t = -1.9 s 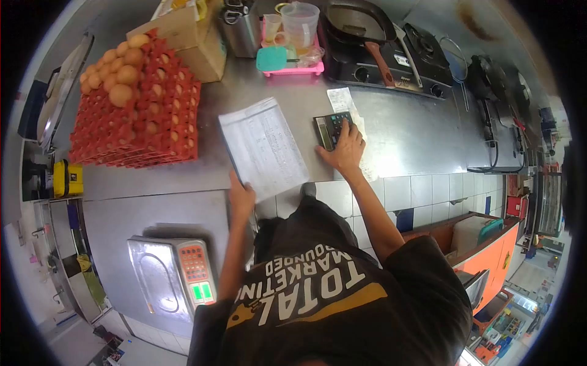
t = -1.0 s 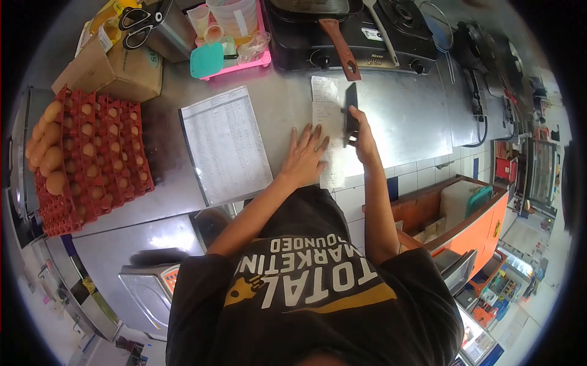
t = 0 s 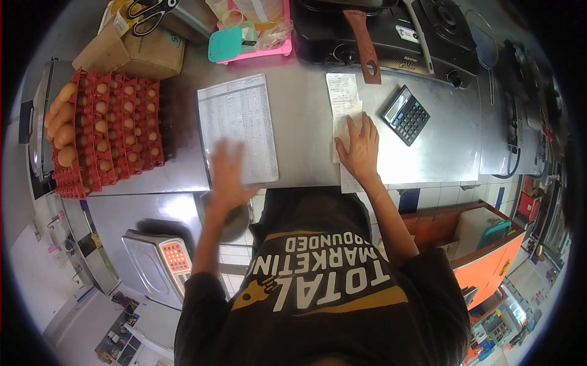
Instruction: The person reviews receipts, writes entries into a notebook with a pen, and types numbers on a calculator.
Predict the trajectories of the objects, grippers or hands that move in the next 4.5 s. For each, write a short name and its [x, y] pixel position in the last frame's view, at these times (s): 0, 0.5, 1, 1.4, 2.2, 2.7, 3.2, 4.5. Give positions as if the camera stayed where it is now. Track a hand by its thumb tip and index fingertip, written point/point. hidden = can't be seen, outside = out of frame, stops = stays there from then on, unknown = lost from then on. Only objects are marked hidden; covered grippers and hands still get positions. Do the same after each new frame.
bunch of long paper receipts: [347, 128] [343, 131] [343, 133] [348, 127] [229, 178] [209, 167] [214, 155] [214, 162]
silver pen: hidden hidden hidden hidden [213, 129] [216, 129] [215, 135] [215, 143]
left hand: [257, 184]/[241, 143] [222, 187]/[220, 153] [222, 185]/[212, 166] [216, 190]/[228, 186] [220, 182]/[226, 178] [195, 167]/[201, 165] [205, 157]/[210, 155] [192, 151]/[203, 152]
right hand: [341, 139]/[351, 116] [340, 132]/[350, 116] [341, 129]/[361, 110] [348, 122]/[368, 107] [240, 141]/[245, 134] [223, 129]/[231, 125] [215, 144]/[221, 141] [217, 150]/[223, 155]

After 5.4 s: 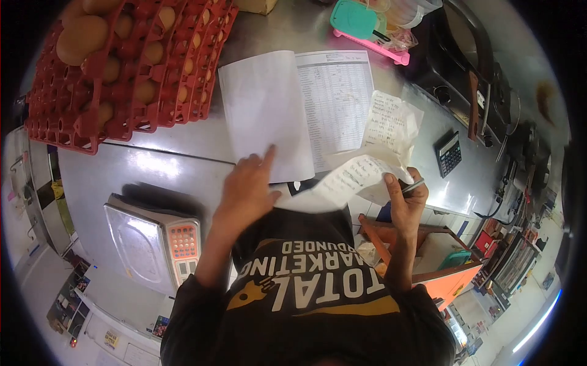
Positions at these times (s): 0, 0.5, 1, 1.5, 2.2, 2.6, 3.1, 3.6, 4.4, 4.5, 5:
bunch of long paper receipts: [371, 160] [357, 156] [348, 173] [333, 144] [320, 142] [327, 147] [294, 149] [275, 145] [269, 125] [268, 125] [268, 120]
silver pen: [412, 187] [404, 181] [403, 163] [403, 165] [400, 158] [394, 158] [335, 166] [301, 167] [295, 169] [294, 168] [372, 125]
left hand: [268, 184]/[263, 157] [332, 187]/[337, 182] [334, 192]/[345, 158] [303, 158]/[321, 141] [289, 120]/[305, 126] [293, 129]/[304, 129] [283, 136]/[297, 128] [242, 106]/[277, 95] [237, 82]/[287, 82] [233, 80]/[284, 80] [238, 81]/[282, 81]
right hand: [388, 174]/[389, 171] [377, 172]/[386, 164] [382, 148]/[367, 144] [362, 161]/[362, 156] [377, 141]/[371, 139] [364, 142]/[361, 144] [316, 157]/[323, 166] [287, 166]/[289, 163] [288, 183]/[293, 176] [287, 182]/[295, 178] [377, 109]/[350, 121]

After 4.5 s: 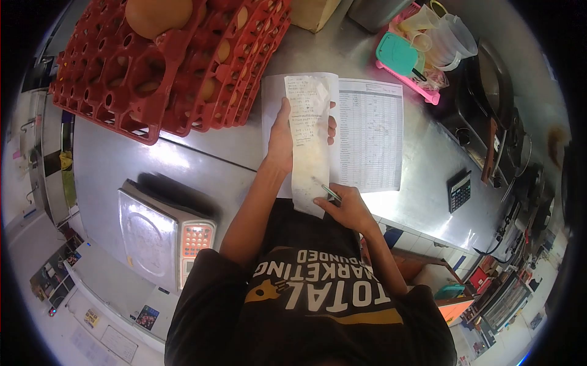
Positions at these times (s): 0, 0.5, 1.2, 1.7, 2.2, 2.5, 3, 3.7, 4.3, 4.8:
bunch of long paper receipts: [309, 145] [308, 139] [309, 131] [309, 130] [306, 131] [305, 132] [310, 147] [352, 332] outside outside
silver pen: [327, 189] [403, 163] [407, 113] [409, 113] [409, 112] [410, 113] [391, 122] [353, 342] outside outside
left hand: [285, 95]/[332, 105] [285, 96]/[326, 103] [285, 105]/[316, 105] [281, 106]/[313, 105] [278, 107]/[314, 106] [278, 108]/[314, 106] [296, 112]/[316, 111] [359, 332]/[356, 327] outside outside
right hand: [317, 200]/[323, 198] [408, 146]/[381, 152] [389, 102]/[396, 102] [390, 102]/[395, 100] [389, 100]/[395, 102] [391, 100]/[396, 102] [401, 104]/[399, 100] [361, 340]/[363, 336] outside outside

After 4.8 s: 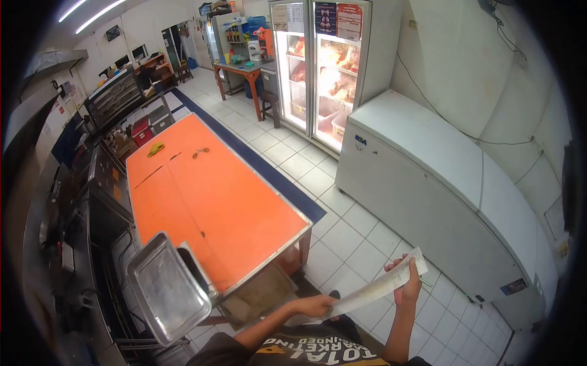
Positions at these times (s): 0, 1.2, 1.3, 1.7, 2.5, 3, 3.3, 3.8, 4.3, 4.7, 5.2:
bunch of long paper receipts: [371, 291] outside outside outside hidden hidden hidden hidden hidden hidden hidden
silver pen: [423, 283] outside outside outside hidden hidden hidden hidden hidden hidden hidden
left hand: [329, 311]/[340, 314] outside outside unknown
right hand: [414, 259]/[403, 256] outside outside outside unknown

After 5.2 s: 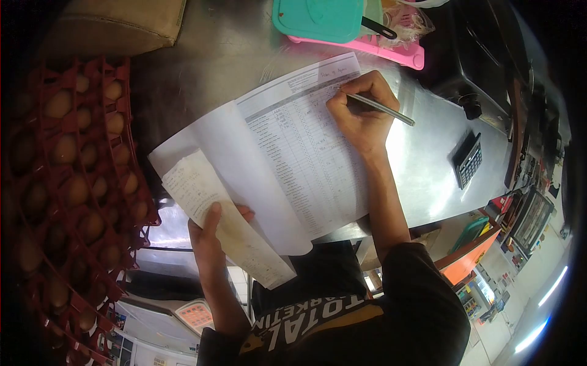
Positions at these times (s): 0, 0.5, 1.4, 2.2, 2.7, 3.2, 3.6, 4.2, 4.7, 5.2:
right hand: [338, 92]/[348, 93] [336, 92]/[348, 97] [336, 94]/[349, 95] [344, 94]/[355, 93] [344, 94]/[354, 93] [348, 92]/[357, 91] [354, 91]/[360, 91] [353, 92]/[357, 92] [351, 92]/[357, 92] [345, 95]/[354, 95]

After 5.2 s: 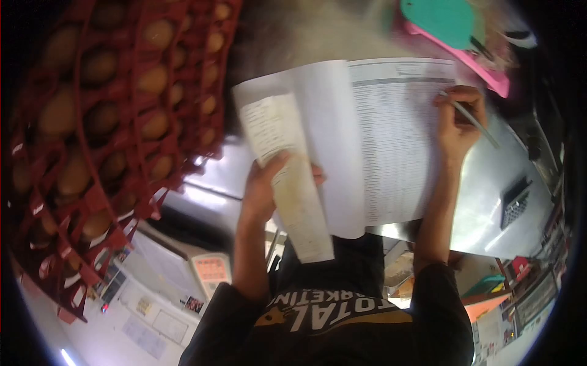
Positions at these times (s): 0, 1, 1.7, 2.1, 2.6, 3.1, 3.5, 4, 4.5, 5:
bunch of long paper receipts: [290, 178] [295, 176] [292, 176] [293, 175] [290, 178] [289, 179] [285, 178] [279, 181] [274, 191] [269, 192]
left hand: [284, 151]/[307, 161] [283, 149]/[306, 160] [285, 151]/[304, 158] [283, 150]/[306, 159] [283, 151]/[302, 157] [285, 152]/[306, 156] [275, 156]/[306, 152] [257, 161]/[301, 144] [240, 142]/[304, 149] [222, 141]/[298, 148]
right hand: [443, 95]/[451, 97] [437, 95]/[446, 98] [437, 94]/[446, 99] [438, 94]/[448, 97] [440, 94]/[448, 98] [444, 93]/[450, 97] [444, 93]/[450, 97] [390, 264]/[386, 263] [328, 255]/[333, 251] [323, 255]/[325, 249]

